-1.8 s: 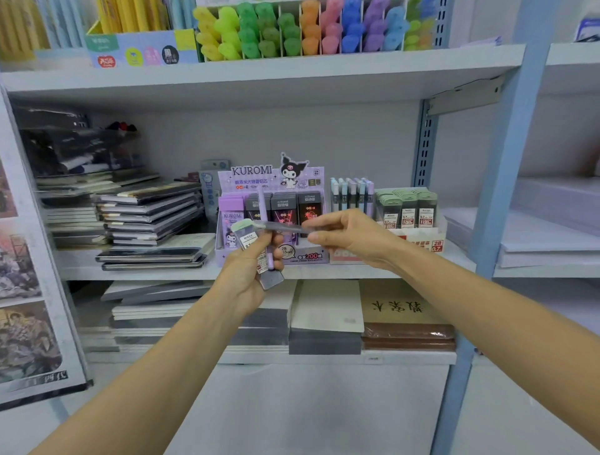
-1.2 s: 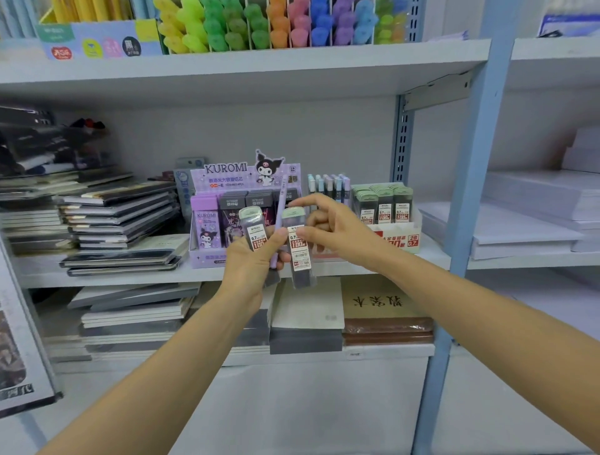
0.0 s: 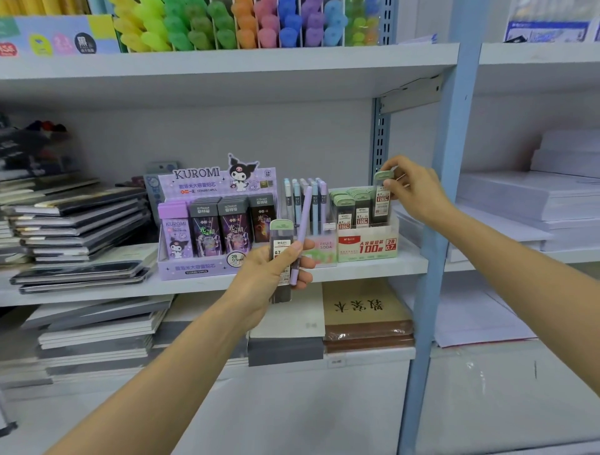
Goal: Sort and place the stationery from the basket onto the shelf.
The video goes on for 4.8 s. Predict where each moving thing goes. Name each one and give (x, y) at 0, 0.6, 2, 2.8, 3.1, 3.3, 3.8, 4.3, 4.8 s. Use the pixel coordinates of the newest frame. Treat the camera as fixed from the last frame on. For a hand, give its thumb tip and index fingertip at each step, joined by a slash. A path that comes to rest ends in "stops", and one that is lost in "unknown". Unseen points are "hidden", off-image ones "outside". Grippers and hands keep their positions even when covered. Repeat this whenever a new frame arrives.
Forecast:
green-capped pencil lead case: (382, 197) (381, 215) stops
green-capped pencil lead case: (281, 255) (296, 263) (361, 215) stops
lilac mechanical pencil: (301, 235) (322, 253) (316, 240) (298, 264) (308, 194) (331, 184) (327, 201) (323, 209) (323, 207)
left hand: (299, 242)/(313, 246) (318, 260)/(326, 264) (305, 260)/(309, 260) (295, 248)/(295, 250) (284, 239)/(280, 216) (286, 258)/(286, 214) (286, 263)/(289, 220) (288, 263)/(290, 219) (250, 443)/(259, 426)
right hand: (386, 180)/(383, 172) (365, 180)/(358, 174) (348, 185)/(340, 176) (283, 228)/(273, 219) (321, 157)/(317, 158) (339, 148)/(339, 148) (327, 174)/(325, 175) (318, 192)/(321, 188) (265, 401)/(267, 407)

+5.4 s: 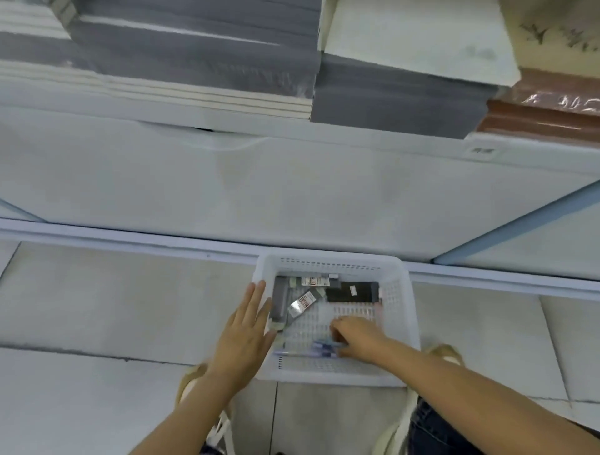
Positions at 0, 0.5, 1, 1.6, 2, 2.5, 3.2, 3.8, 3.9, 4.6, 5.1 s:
light blue mechanical pencil: (326, 344) (332, 326) (252, 282) (243, 292) (271, 271) (240, 228) hidden hidden hidden hidden hidden
purple gradient mechanical pencil: (326, 351) (338, 331) (259, 269) (247, 279) (281, 256) (249, 215) hidden hidden hidden hidden hidden
green-capped pencil lead case: (279, 298) (279, 298) (279, 298) (283, 298) (301, 257) (308, 269) hidden hidden hidden hidden hidden
green-capped pencil lead case: (277, 317) (277, 317) (277, 317) (275, 322) (297, 307) (276, 411) hidden hidden hidden hidden hidden
left hand: (274, 332)/(267, 301) (276, 318)/(275, 298) (262, 288)/(266, 302) (259, 299)/(251, 299) (297, 282)/(288, 301) (275, 239)/(289, 274) unknown
right hand: (335, 350)/(338, 339) (330, 330)/(336, 331) (293, 282)/(291, 280) (283, 295)/(284, 297) (298, 259)/(300, 246) (324, 241)/(310, 219) unknown

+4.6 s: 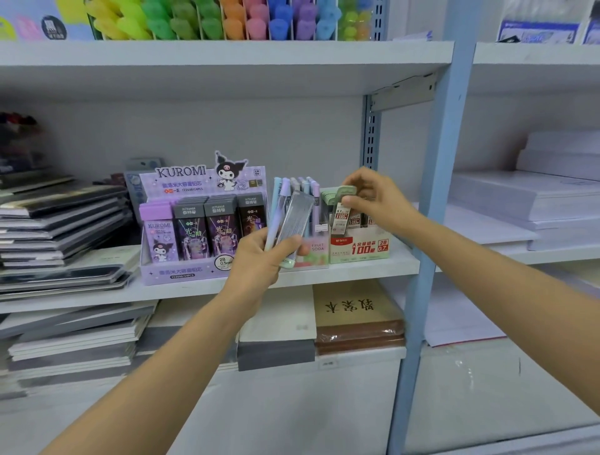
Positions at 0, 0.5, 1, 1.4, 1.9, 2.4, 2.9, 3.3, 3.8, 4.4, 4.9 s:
light blue mechanical pencil: (273, 214) (277, 212) (284, 197) (277, 207) (285, 222) (283, 214) (282, 220) (276, 215) (241, 214) (236, 221) (243, 226)
purple gradient mechanical pencil: (283, 205) (284, 209) (290, 194) (284, 198) (291, 205) (304, 219) (307, 230) (301, 219) (313, 178) (295, 202) (287, 207)
green-capped pencil lead case: (342, 210) (338, 218) (344, 219) (352, 219) (352, 219) hidden hidden hidden hidden hidden hidden
green-capped pencil lead case: (294, 226) (303, 233) (318, 230) (321, 235) (364, 190) (347, 210) (340, 227) stops
left hand: (298, 236)/(298, 238) (304, 239)/(300, 230) (300, 204)/(323, 221) (309, 229)/(309, 236) (287, 222)/(308, 237) (300, 234)/(299, 245) (303, 241)/(300, 246) (288, 236)/(292, 244) (237, 238)/(251, 236) (232, 239)/(245, 235) (238, 243)/(240, 237)
right hand: (342, 199)/(343, 190) (341, 200)/(338, 185) (334, 225)/(324, 215) (331, 235)/(317, 230) (374, 170)/(375, 161) (352, 195)/(352, 189) (326, 208)/(319, 196) (315, 197)/(303, 197) (325, 146)/(321, 149) (289, 181)/(285, 181) (277, 196)/(279, 191)

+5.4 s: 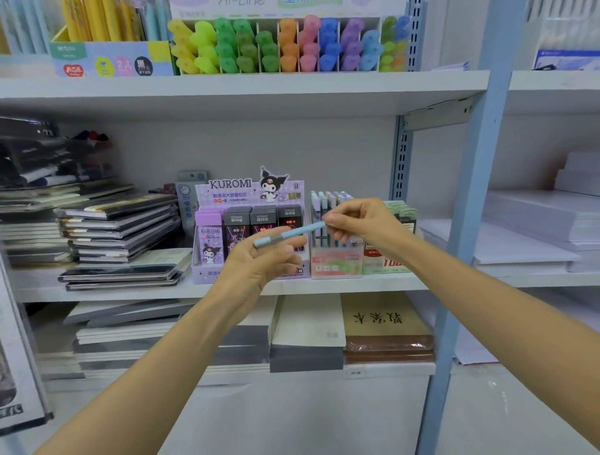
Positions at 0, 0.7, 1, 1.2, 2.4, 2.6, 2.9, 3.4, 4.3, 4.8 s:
light blue mechanical pencil: (290, 234) (319, 252) (345, 203) (341, 213) (326, 220) stops
left hand: (292, 248)/(293, 231) (324, 240)/(314, 239) (313, 266)/(311, 226) (313, 278)/(313, 230) (284, 367)/(295, 353) outside outside outside outside outside
right hand: (328, 221)/(322, 220) (316, 216)/(312, 211) (365, 175)/(361, 169) (357, 184)/(353, 180) (296, 328)/(291, 328) (292, 437)/(290, 440) outside outside outside outside

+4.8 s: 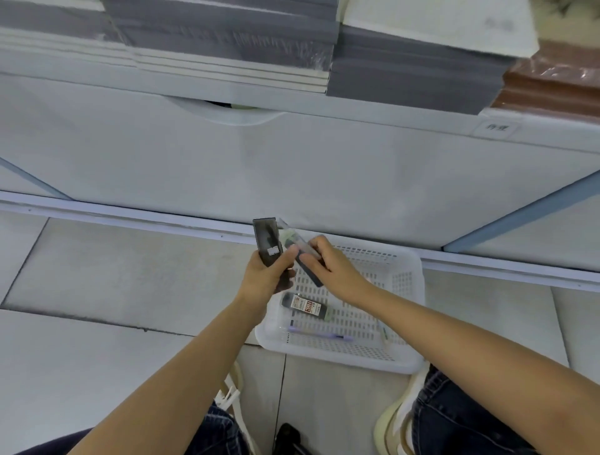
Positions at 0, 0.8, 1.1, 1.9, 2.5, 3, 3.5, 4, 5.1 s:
black holographic lead box: (270, 246) (200, 137) outside hidden hidden hidden hidden hidden hidden
green-capped pencil lead case: (306, 255) (226, 174) (201, 106) hidden hidden hidden hidden hidden hidden
grey mechanical pencil: (296, 239) (306, 165) (326, 60) hidden hidden hidden hidden hidden hidden
left hand: (296, 249)/(291, 253) (238, 136)/(252, 154) (228, 55)/(239, 67) unknown
right hand: (300, 251)/(304, 255) (333, 167)/(315, 168) (361, 64)/(323, 43) unknown

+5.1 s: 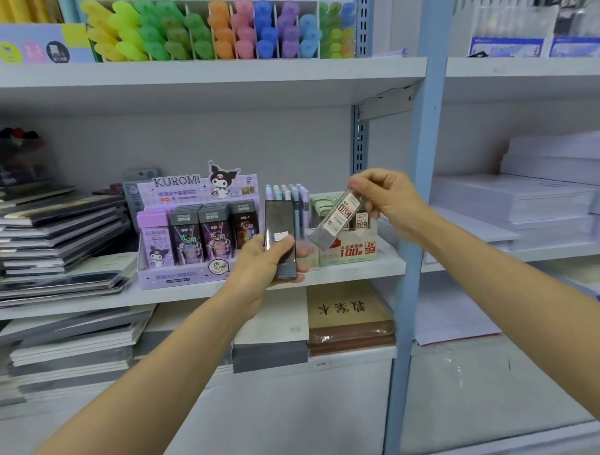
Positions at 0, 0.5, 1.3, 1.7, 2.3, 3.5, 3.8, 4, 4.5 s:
black holographic lead box: (280, 238) (289, 237) (287, 241) (288, 244) (269, 246) (248, 213) (243, 226) stops
green-capped pencil lead case: (337, 218) (357, 195) (335, 215) (329, 227) hidden hidden (325, 216) stops
left hand: (290, 235)/(293, 235) (298, 241)/(299, 233) (296, 246)/(297, 240) (296, 250)/(298, 242) (274, 252)/(266, 230) (224, 296)/(225, 254) (211, 299)/(227, 264) (213, 294)/(229, 259) (216, 291)/(230, 253)
right hand: (350, 182)/(348, 190) (360, 164)/(360, 169) (327, 190)/(328, 191) (317, 213)/(329, 204) (287, 238)/(271, 222) (250, 193)/(249, 186) (241, 209)/(241, 204) (243, 210)/(243, 205) (246, 205)/(239, 194)

